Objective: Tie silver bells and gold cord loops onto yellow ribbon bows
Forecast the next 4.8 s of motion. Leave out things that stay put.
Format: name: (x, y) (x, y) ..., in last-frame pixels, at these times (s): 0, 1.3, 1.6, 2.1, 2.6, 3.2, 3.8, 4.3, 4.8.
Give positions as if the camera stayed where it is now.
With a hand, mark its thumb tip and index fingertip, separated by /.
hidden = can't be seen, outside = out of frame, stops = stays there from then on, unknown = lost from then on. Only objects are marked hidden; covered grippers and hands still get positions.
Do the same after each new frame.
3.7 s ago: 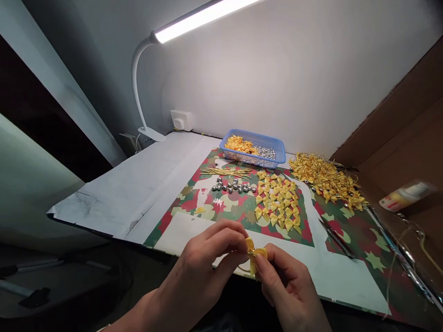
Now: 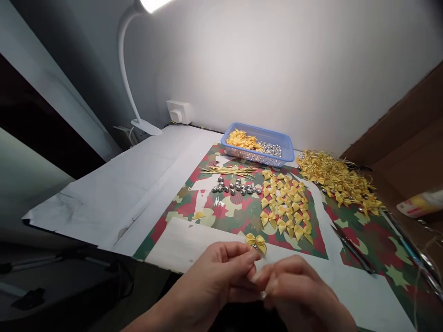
yellow ribbon bow with bell and gold loop: (255, 243) (253, 240) (253, 235) (270, 240) (269, 247) (261, 253) (259, 265) (261, 279) (258, 270)
needle with yellow thread: hidden hidden hidden (279, 237) (279, 245) (270, 251) (289, 239) (308, 230) (330, 229)
left hand: (264, 250)/(260, 267) (254, 225)/(247, 238) (254, 228)/(246, 240) (254, 223)/(241, 240) (273, 238)/(261, 250) (271, 255)/(261, 274) (263, 264)/(250, 279) (268, 283)/(255, 293) (267, 266)/(248, 281)
right hand: (275, 286)/(264, 295) (266, 238)/(253, 235) (262, 238)/(253, 243) (279, 236)/(279, 249) (284, 240)/(278, 249) (273, 251)/(271, 261) (290, 239)/(287, 252) (317, 220)/(318, 230) (338, 218)/(336, 227)

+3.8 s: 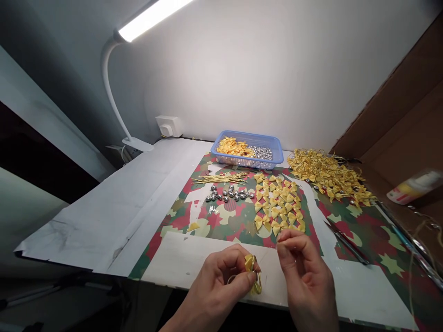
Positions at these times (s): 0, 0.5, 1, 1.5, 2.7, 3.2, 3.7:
yellow ribbon bow with bell and gold loop: (253, 272) (254, 286) (251, 277) (260, 271) (253, 268) (253, 268) (251, 261)
needle with yellow thread: (279, 243) (294, 232) (316, 229) (298, 257) stops
left hand: (257, 271)/(245, 286) (261, 289)/(249, 301) (260, 272)/(242, 289) (267, 275)/(267, 256) (260, 275)/(265, 267) (261, 277)/(264, 264) (257, 270)/(257, 244)
right hand: (281, 243)/(279, 255) (303, 222)/(306, 231) (323, 217)/(324, 226) (340, 237)/(343, 227) unknown

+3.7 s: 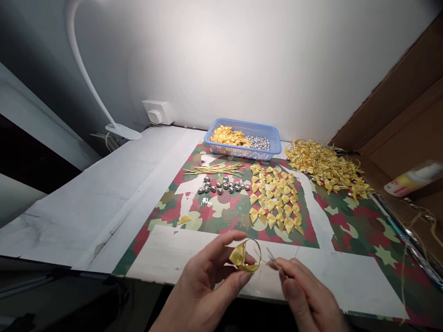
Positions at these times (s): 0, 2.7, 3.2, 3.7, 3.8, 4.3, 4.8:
needle with yellow thread: (296, 253) (296, 253) (296, 253) (296, 253) (296, 253) (291, 265) (312, 283)

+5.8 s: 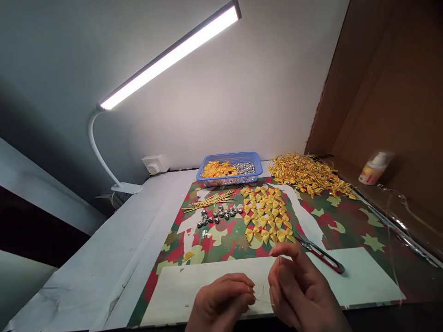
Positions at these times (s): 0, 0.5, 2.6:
needle with yellow thread: (276, 261) (279, 257) (257, 262)
left hand: (254, 294)/(254, 308) (259, 315)/outside (225, 321)/(234, 291)
right hand: (279, 259)/(270, 258) (282, 258)/(270, 254) (255, 259)/(249, 245)

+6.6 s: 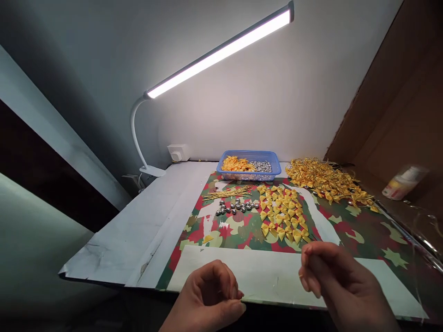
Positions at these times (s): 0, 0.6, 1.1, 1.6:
needle with yellow thread: (305, 249) (340, 246) (331, 239) (280, 251)
yellow ribbon bow: (269, 229) (269, 229) (273, 220) (282, 266)
left hand: (247, 306)/(228, 303) (262, 256)/(262, 249) (269, 223)/(269, 231) (276, 264)/(271, 275)
right hand: (305, 253)/(299, 260) (343, 241)/(338, 245) (334, 240)/(322, 241) (284, 247)/(284, 274)

